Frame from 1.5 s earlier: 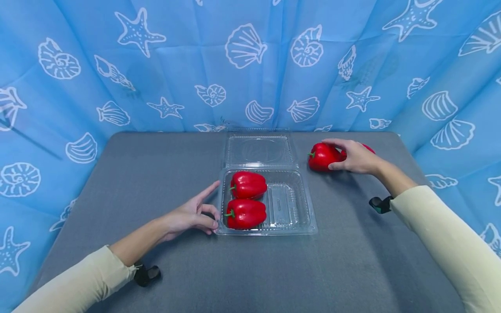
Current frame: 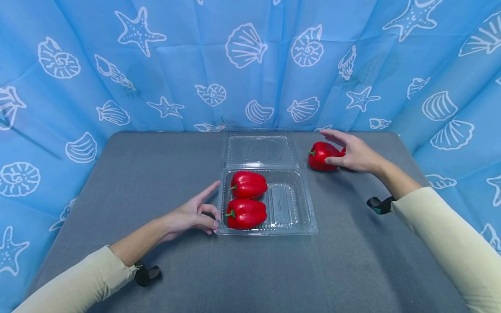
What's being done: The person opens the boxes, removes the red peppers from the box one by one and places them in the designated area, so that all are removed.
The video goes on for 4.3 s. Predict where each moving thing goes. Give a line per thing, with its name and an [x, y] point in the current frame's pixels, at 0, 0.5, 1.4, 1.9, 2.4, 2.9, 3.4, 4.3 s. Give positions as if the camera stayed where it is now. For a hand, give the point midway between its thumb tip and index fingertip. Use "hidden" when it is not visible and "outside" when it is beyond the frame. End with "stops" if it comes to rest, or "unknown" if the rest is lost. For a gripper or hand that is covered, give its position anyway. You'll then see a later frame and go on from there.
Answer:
right hand: [327, 147] [299, 161] [264, 201] [259, 209] [257, 212] stops

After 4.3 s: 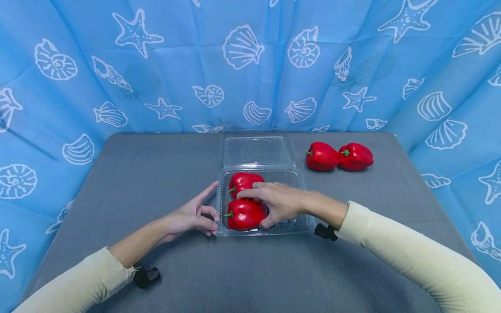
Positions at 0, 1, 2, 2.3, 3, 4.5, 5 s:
red bell pepper: [247, 214] [250, 212] [265, 204] [283, 193] [322, 182] [364, 179] [364, 179]
right hand: [253, 213] [256, 209] [273, 201] [291, 193] [333, 183] [376, 177] [378, 177]

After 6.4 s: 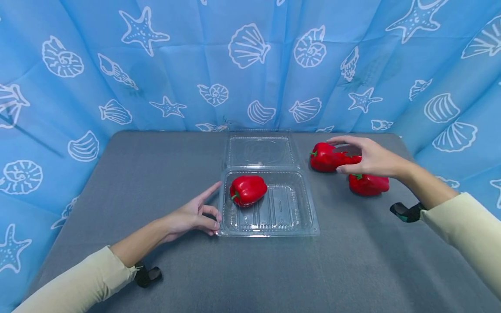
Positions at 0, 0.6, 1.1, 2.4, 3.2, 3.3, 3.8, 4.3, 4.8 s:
red bell pepper: [248, 191] [248, 191] [248, 191] [248, 197] [251, 192] [253, 191] [268, 185] [287, 179] [304, 172]
right hand: [336, 156] [290, 173] [276, 180] [256, 194] [258, 190] [259, 189] [275, 185] [295, 179] [313, 171]

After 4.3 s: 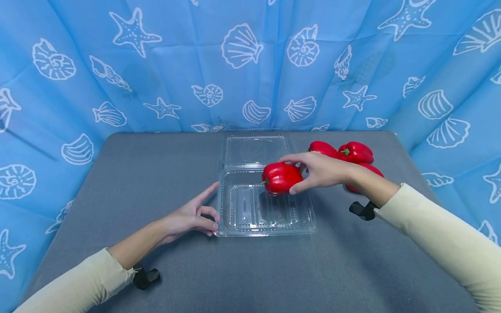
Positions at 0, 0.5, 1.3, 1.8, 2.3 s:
red bell pepper: [282, 178] [299, 171] [325, 169] [328, 175] [324, 179]
right hand: [290, 178] [308, 170] [336, 169] [337, 175] [333, 179]

